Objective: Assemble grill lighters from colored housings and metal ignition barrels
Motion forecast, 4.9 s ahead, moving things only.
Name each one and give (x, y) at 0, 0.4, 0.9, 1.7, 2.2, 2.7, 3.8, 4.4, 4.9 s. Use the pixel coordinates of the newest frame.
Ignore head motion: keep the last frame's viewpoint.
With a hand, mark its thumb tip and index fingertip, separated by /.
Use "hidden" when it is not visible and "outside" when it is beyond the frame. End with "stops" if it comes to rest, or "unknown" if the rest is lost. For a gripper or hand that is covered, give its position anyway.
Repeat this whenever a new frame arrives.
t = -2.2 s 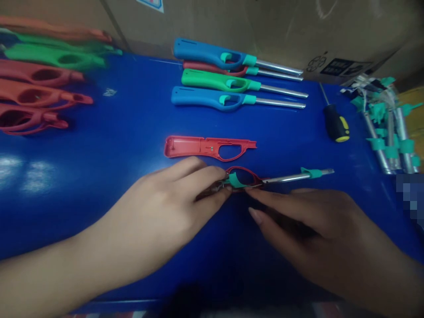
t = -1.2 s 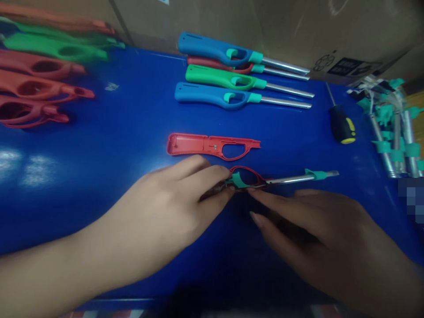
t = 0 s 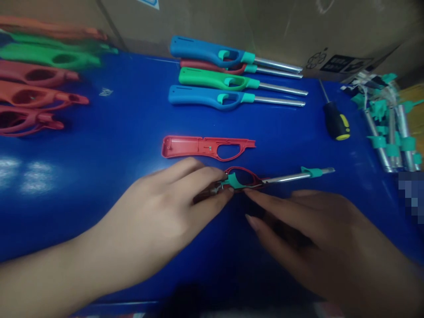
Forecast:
red lighter body with metal barrel: (235, 182) (234, 183) (231, 191) (236, 188) (230, 193) (230, 193) (226, 193) (227, 192) (231, 190)
red housing cover half: (207, 148) (207, 148) (206, 152) (206, 151) (204, 149) (220, 151) (219, 189) (221, 191) (229, 188)
left hand: (219, 206)/(232, 194) (219, 190)/(227, 174) (192, 160)/(205, 145) (224, 210)/(236, 201) (187, 159)/(193, 144) (196, 162)/(204, 158) (199, 209)/(200, 194) (203, 210)/(204, 193) (213, 201)/(216, 184)
right hand: (258, 217)/(243, 194) (278, 189)/(264, 186) (272, 184)/(266, 184) (260, 214)/(252, 205) (285, 167)/(264, 142) (270, 171)/(277, 120) (242, 199)/(236, 174) (244, 202)/(236, 174) (252, 199)/(244, 177)

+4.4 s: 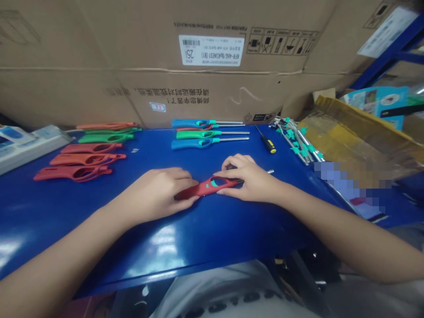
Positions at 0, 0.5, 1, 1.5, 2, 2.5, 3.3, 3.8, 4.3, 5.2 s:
red lighter body with metal barrel: (209, 189) (211, 188) (213, 181) (213, 186) (211, 192) (212, 183) (200, 166) (207, 177) (205, 187) (214, 184)
red housing cover half: (205, 187) (209, 186) (211, 179) (210, 183) (208, 190) (210, 181) (197, 165) (204, 177) (200, 187) (210, 184)
left hand: (196, 197)/(196, 192) (201, 192)/(202, 186) (202, 186)/(201, 184) (207, 193)/(206, 183) (209, 200)/(202, 195) (202, 192)/(203, 184) (186, 175)/(189, 169) (196, 186)/(200, 180) (206, 203)/(193, 204) (206, 197)/(216, 174)
right hand: (219, 193)/(213, 179) (223, 190)/(218, 181) (225, 183)/(223, 177) (224, 178)/(231, 185) (219, 192)/(214, 190) (229, 181)/(229, 180) (241, 158)/(236, 151) (228, 178)/(226, 174) (226, 186)/(226, 185) (230, 181)/(231, 180)

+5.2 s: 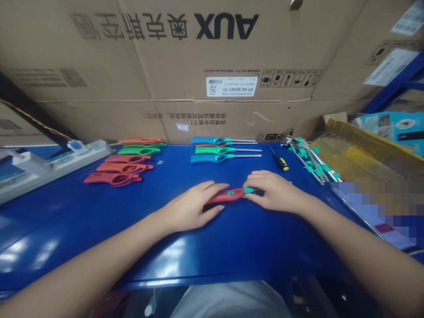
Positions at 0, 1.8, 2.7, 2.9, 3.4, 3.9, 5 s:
red lighter body with metal barrel: (229, 196) (230, 197) (221, 199) (221, 198) (220, 199) (224, 197) (248, 206)
red housing cover half: (225, 195) (226, 196) (219, 198) (219, 198) (218, 198) (222, 196) (244, 206)
black and yellow screwdriver: (282, 163) (287, 143) (147, 134) (151, 137) (152, 138) (154, 130) (259, 165)
left hand: (222, 207)/(231, 187) (210, 203)/(213, 197) (211, 205)/(211, 200) (211, 204)/(212, 199) (212, 204)/(213, 198) (212, 205)/(212, 200) (233, 222)/(236, 200)
right hand: (244, 194)/(245, 194) (280, 145)/(278, 135) (139, 131)/(154, 136) (142, 136)/(156, 139) (145, 139)/(158, 142) (146, 126)/(161, 129) (257, 146)/(258, 157)

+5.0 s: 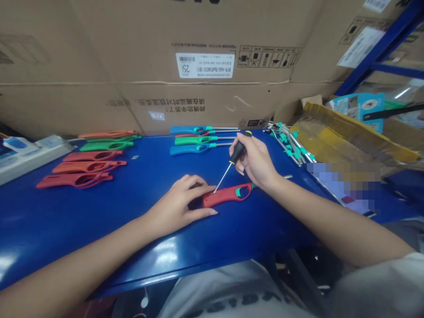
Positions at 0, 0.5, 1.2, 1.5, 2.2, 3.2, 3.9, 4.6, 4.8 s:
red lighter body with metal barrel: (231, 194) (230, 194) (228, 195) (228, 194) (227, 197) (226, 197) stops
black and yellow screwdriver: (237, 152) (234, 155) (234, 155) (234, 156) (229, 168) (228, 158) (222, 165) (222, 167) (220, 169)
small metal screw: (215, 193) (207, 199) (208, 199) (208, 199) (208, 208) (200, 200) stops
left hand: (216, 213)/(219, 190) (212, 205)/(214, 199) (211, 208)/(214, 205) (212, 205)/(213, 204) (216, 213)/(215, 214) (213, 215)/(215, 186) (210, 213)/(213, 193) (209, 211)/(214, 193) (208, 211)/(214, 194)
right hand: (235, 131)/(237, 144) (231, 134)/(233, 147) (231, 132)/(234, 148) (232, 132)/(235, 149) (222, 179)/(223, 147) (218, 175)/(226, 135) (213, 183)/(218, 145) (213, 187)/(215, 150) (212, 188)/(215, 151)

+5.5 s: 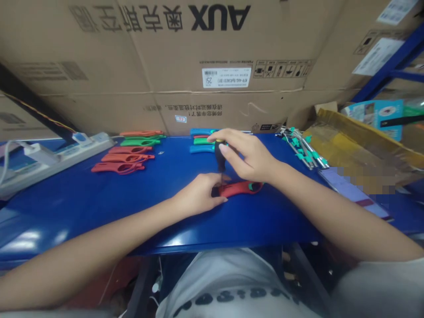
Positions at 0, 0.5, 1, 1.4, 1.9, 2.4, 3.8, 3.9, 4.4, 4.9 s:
black and yellow screwdriver: (221, 156) (231, 158) (233, 161) (229, 160) (229, 161) (236, 160) (233, 160) (228, 161) (234, 160) (228, 162)
right hand: (219, 152)/(208, 145) (229, 154)/(221, 145) (228, 157)/(220, 145) (229, 156)/(217, 144) (234, 152)/(216, 148) (227, 165)/(221, 152) (226, 164)/(219, 151) (231, 155)/(213, 150) (224, 168)/(221, 154) (232, 161)/(212, 154)

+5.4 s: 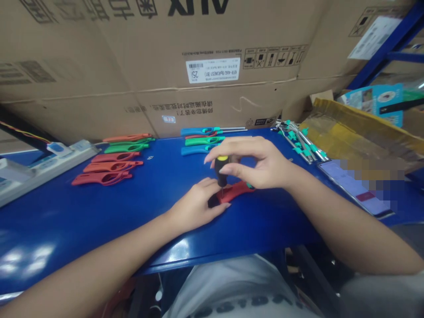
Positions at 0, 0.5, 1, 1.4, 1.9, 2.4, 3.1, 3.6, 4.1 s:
red lighter body with metal barrel: (238, 190) (235, 192) (235, 192) (236, 191) (235, 192) (230, 194) (200, 139) (202, 136) (202, 136)
red housing cover half: (235, 191) (233, 193) (232, 193) (233, 192) (232, 193) (228, 195) (197, 139) (199, 136) (199, 136)
black and yellow screwdriver: (221, 170) (226, 171) (218, 169) (219, 172) (220, 175) (222, 170) (274, 140) (265, 148) (262, 148)
left hand: (229, 204)/(233, 190) (228, 203)/(228, 196) (228, 203)/(230, 195) (228, 203)/(229, 196) (228, 203)/(228, 196) (227, 203)/(228, 194) (190, 145)/(192, 144) (191, 141)/(193, 138) (195, 140)/(193, 136)
right hand: (221, 173)/(209, 163) (214, 181)/(209, 166) (222, 167)/(201, 156) (223, 166)/(196, 158) (224, 167)/(197, 165) (215, 166)/(202, 158) (270, 139)/(263, 138) (262, 149)/(257, 145) (262, 156)/(257, 150)

